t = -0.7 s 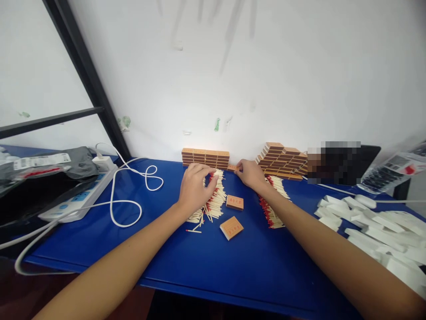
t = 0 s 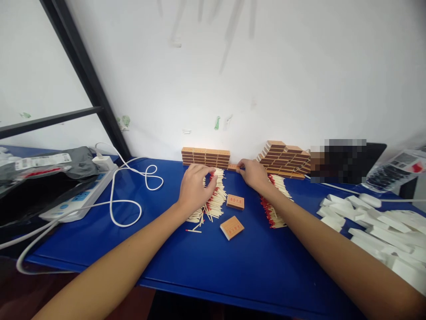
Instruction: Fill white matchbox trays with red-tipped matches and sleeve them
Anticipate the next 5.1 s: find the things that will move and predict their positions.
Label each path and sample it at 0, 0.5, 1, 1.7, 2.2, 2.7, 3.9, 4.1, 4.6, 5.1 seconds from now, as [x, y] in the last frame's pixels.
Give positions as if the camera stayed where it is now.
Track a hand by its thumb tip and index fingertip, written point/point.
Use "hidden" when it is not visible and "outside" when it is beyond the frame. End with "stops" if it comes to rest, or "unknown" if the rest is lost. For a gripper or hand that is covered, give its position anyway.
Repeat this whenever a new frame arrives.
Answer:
white matchbox tray: hidden hidden hidden hidden hidden [339, 199] [235, 189] [218, 172] stops
left hand: [215, 175]/[218, 173] [216, 176]/[218, 174] [216, 176]/[218, 174] [215, 177]/[217, 179] [214, 175]/[216, 176] [217, 176]/[219, 177] [229, 193]/[232, 183] [216, 178]/[215, 170] [214, 176]/[214, 169] [216, 179]/[214, 170]
right hand: [238, 169]/[238, 168] [238, 169]/[237, 167] [236, 168]/[236, 167] [255, 169]/[253, 172] [323, 194]/[329, 193] [334, 198]/[342, 193] [238, 195]/[231, 180] [231, 192]/[230, 194] [201, 230]/[200, 229] [198, 236]/[202, 240]

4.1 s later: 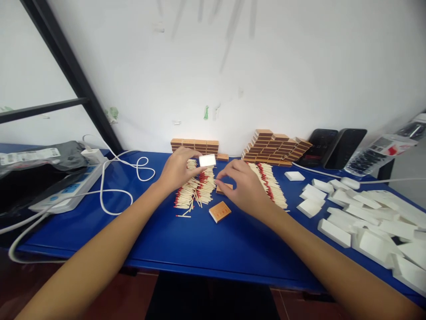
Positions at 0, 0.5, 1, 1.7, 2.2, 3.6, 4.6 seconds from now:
white matchbox tray: [207, 161] [207, 160] [209, 161] [221, 179] [220, 183] [212, 166] [213, 170]
red-tipped match: [183, 216] [183, 216] [185, 224] [223, 179] hidden hidden hidden
left hand: [205, 168]/[204, 159] [203, 166]/[203, 158] [206, 168]/[204, 160] [217, 186]/[217, 175] [222, 189]/[219, 180] [210, 173]/[207, 163] [212, 177]/[209, 167]
right hand: [218, 179]/[217, 182] [190, 216]/[189, 214] [187, 221]/[190, 225] [227, 176]/[229, 181] [223, 186]/[224, 184] [188, 211]/[198, 212] [226, 196]/[228, 201]

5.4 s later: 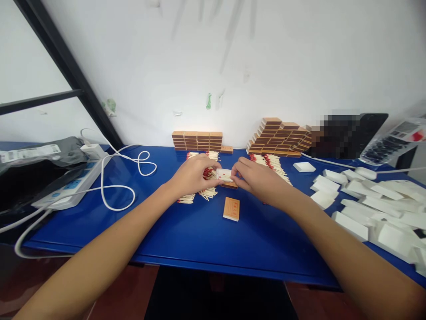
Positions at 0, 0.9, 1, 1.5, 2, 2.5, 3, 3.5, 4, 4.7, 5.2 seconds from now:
white matchbox tray: [224, 174] [226, 175] [226, 175] [226, 177] [223, 169] [222, 169] [223, 170] [223, 169] [223, 172] [226, 175] [218, 163]
left hand: [222, 181]/[221, 171] [222, 186]/[222, 170] [223, 187]/[222, 171] [222, 185]/[223, 172] [222, 179]/[217, 165] [224, 178]/[219, 167] [224, 180]/[220, 167] [224, 179]/[220, 165] [223, 181]/[222, 168] [224, 182]/[223, 170] [218, 172]/[215, 160]

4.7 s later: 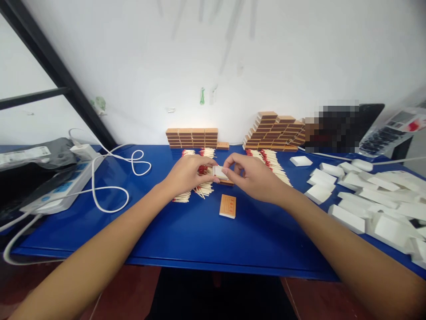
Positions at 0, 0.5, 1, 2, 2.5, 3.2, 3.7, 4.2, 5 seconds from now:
white matchbox tray: [221, 172] [213, 160] [219, 172] [212, 161] [218, 170] [211, 160] [212, 159] [212, 159] [216, 167]
small bunch of red-tipped matches: hidden hidden hidden hidden hidden [198, 188] [199, 188] [200, 187] [217, 170]
left hand: [220, 179]/[218, 167] [213, 170]/[210, 157] [217, 178]/[218, 166] [211, 168]/[209, 157] [215, 178]/[215, 165] [208, 165]/[208, 155] [210, 165]/[208, 156] [209, 166]/[208, 155] [214, 175]/[213, 163]
right hand: [223, 170]/[226, 173] [226, 166]/[228, 170] [225, 170]/[225, 173] [213, 196]/[212, 200] [228, 169]/[229, 172] [193, 193]/[201, 190] [199, 188]/[202, 189] [202, 187]/[206, 191] [226, 168]/[227, 170]

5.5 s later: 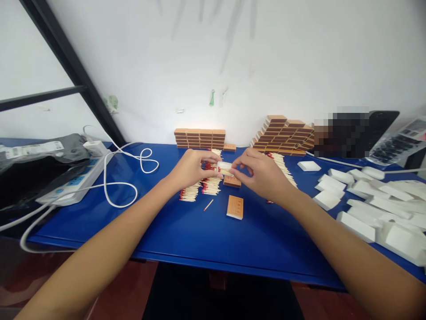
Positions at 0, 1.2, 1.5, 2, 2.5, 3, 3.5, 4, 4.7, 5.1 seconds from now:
white matchbox tray: [225, 168] [218, 156] [218, 158] [217, 157] [217, 158] [219, 167] [223, 171] [221, 168] [219, 164] [219, 163]
red-tipped match: [208, 204] [208, 204] [208, 204] [208, 204] [208, 204] [208, 204] [208, 204] [208, 204] [208, 196] [207, 196]
left hand: [223, 178]/[222, 165] [217, 164]/[214, 154] [218, 166]/[215, 155] [217, 165]/[213, 154] [218, 166]/[214, 156] [217, 175]/[216, 162] [222, 178]/[222, 167] [220, 176]/[220, 164] [218, 171]/[215, 162] [218, 170]/[214, 161]
right hand: [233, 170]/[234, 170] [216, 185]/[215, 188] [217, 185]/[217, 188] [221, 193]/[219, 195] [220, 196]/[220, 199] [232, 171]/[234, 173] [231, 172]/[232, 173] [228, 175]/[228, 177] [215, 196]/[216, 199] [214, 195]/[214, 199]

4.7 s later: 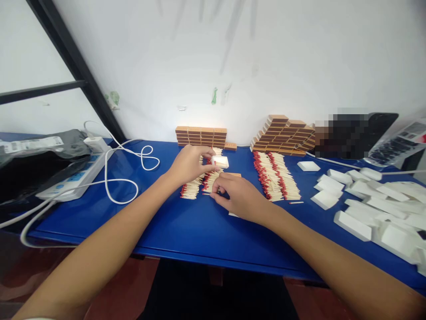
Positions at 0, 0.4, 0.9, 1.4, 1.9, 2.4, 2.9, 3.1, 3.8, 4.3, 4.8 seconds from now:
white matchbox tray: [220, 162] [221, 161] [223, 167] [223, 166] [222, 163] [222, 163] [225, 169] [226, 170] [225, 164] stops
red-tipped match: [209, 194] [209, 193] [225, 169] hidden hidden hidden hidden hidden hidden hidden hidden
left hand: [220, 169]/[216, 160] [219, 168]/[216, 159] [220, 175]/[219, 163] [222, 174]/[220, 162] [221, 171]/[218, 161] [220, 171]/[218, 160] [224, 178]/[222, 165] [227, 178]/[224, 167] [222, 171]/[221, 161] stops
right hand: [216, 194]/[216, 196] [214, 193]/[215, 197] [230, 169]/[231, 172] [229, 172]/[229, 176] [219, 192]/[217, 195] [218, 194]/[217, 198] [235, 167]/[235, 169] [232, 169]/[232, 169] [227, 174]/[226, 177] [218, 191]/[216, 195] [217, 192]/[216, 195]

